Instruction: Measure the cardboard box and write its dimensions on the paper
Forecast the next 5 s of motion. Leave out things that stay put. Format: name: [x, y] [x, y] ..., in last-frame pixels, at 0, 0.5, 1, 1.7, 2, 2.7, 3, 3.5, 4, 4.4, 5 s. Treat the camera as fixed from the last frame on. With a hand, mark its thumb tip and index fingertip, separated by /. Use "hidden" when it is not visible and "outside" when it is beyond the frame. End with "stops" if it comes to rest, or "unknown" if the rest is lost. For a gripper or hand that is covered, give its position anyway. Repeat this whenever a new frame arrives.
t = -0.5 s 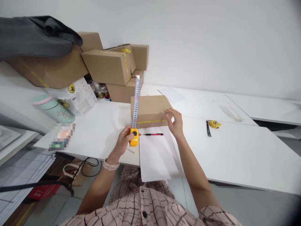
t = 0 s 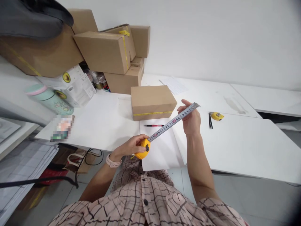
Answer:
orange-yellow tape measure with yellow strap: [143, 149] [143, 147] [145, 139] [132, 124] [128, 125] stops
red and black pen: [154, 126] [154, 126] [154, 126] [157, 123] [170, 127] [185, 128] [192, 117] [177, 116] [176, 117] [176, 118] [181, 130]
left hand: [147, 150]/[151, 143] [145, 150]/[148, 135] [149, 144]/[148, 125] [134, 128]/[134, 119] [147, 139]/[146, 131] [154, 148]/[147, 132] [152, 144]/[147, 130] [146, 123]/[131, 111] [144, 123]/[132, 110] [148, 132]/[141, 119] [157, 137]/[153, 126]
right hand: [192, 102]/[181, 102] [190, 114]/[184, 117] [154, 129]/[151, 132] [160, 125]/[159, 126] [172, 130]/[170, 130] [186, 132]/[182, 127] [189, 115]/[189, 116] [175, 112]/[172, 108] unknown

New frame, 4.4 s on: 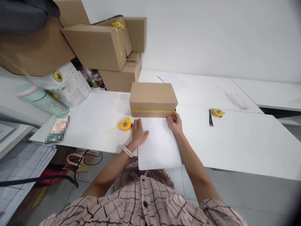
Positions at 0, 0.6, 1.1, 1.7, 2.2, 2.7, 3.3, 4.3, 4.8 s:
red and black pen: [175, 117] [180, 129] [182, 124] [189, 136] [182, 132] [178, 127] [156, 120] [154, 118] [154, 118]
white sheet of paper: [159, 143] [162, 148] [166, 147] stops
left hand: [147, 131]/[139, 118] [155, 137]/[151, 125] [158, 139]/[153, 126] [157, 139]/[152, 127] [157, 138]/[152, 126] [157, 138]/[152, 126] [153, 136]/[150, 126] stops
right hand: [169, 117]/[172, 111] [175, 132]/[175, 125] [181, 122]/[173, 121] [185, 132]/[183, 129] [179, 131]/[177, 127] [173, 121]/[170, 121] [147, 119]/[149, 119] stops

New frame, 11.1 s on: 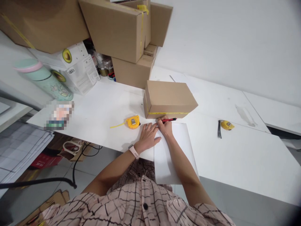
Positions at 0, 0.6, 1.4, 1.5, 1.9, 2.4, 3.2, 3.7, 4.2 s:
orange-yellow tape measure with yellow strap: [133, 122] [133, 122] [133, 122] [133, 122] [133, 122] [133, 122] [148, 120] [172, 108] [129, 87]
red and black pen: [167, 120] [167, 120] [167, 120] [167, 119] [173, 123] [178, 134] stops
left hand: [160, 138]/[159, 130] [160, 137]/[159, 130] [160, 137]/[159, 130] [160, 137]/[159, 129] [160, 137]/[159, 129] [156, 135]/[157, 128] [150, 130]/[147, 116] [177, 112]/[172, 104] [131, 81]/[128, 85]
right hand: [159, 119]/[161, 122] [160, 119]/[161, 122] [160, 119]/[162, 121] [160, 119]/[162, 121] [166, 120]/[166, 121] [188, 136]/[185, 126] [190, 128]/[186, 123] [190, 101]/[188, 107] [199, 87]/[201, 91]

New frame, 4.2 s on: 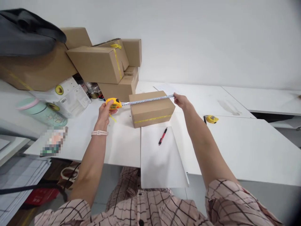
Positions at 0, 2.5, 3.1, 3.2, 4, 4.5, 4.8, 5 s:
small cardboard box with yellow tape: [151, 109] [151, 109] [147, 110] [148, 109] [145, 101] stops
orange-yellow tape measure with yellow strap: [113, 104] [149, 123] [123, 119] [121, 111] [144, 130] [149, 132] [152, 133] [149, 134]
left hand: [113, 100]/[112, 103] [153, 116]/[153, 120] [125, 115]/[124, 115] [123, 106]/[124, 107] [147, 129]/[146, 124] [152, 131]/[151, 127] [156, 132]/[154, 128] [152, 133]/[152, 128]
right hand: [173, 93]/[175, 96] [143, 91]/[146, 95] [165, 102]/[163, 99] [161, 99]/[163, 96] [155, 83]/[155, 91] [150, 83]/[154, 90] stops

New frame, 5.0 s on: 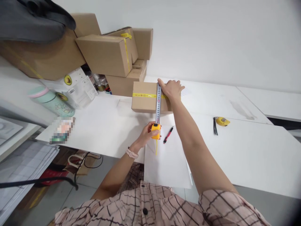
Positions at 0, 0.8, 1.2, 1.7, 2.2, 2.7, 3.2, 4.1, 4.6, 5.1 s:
orange-yellow tape measure with yellow strap: [156, 131] [144, 146] [143, 155] [142, 143] [130, 127] stops
red and black pen: [168, 134] [168, 134] [168, 134] [168, 134] [169, 136] [170, 139] [162, 127] [163, 123] [161, 124] [160, 125]
left hand: [160, 131]/[158, 125] [147, 151]/[146, 138] [146, 163]/[146, 146] [144, 153]/[144, 130] [130, 131]/[131, 119] [157, 150]/[156, 135] [159, 150]/[157, 136] [156, 142]/[156, 132] stops
right hand: [159, 78]/[164, 84] [164, 86]/[165, 87] [178, 104]/[168, 104] [154, 128]/[150, 132] [169, 132]/[171, 130] [170, 136]/[169, 133] [155, 123]/[156, 125] stops

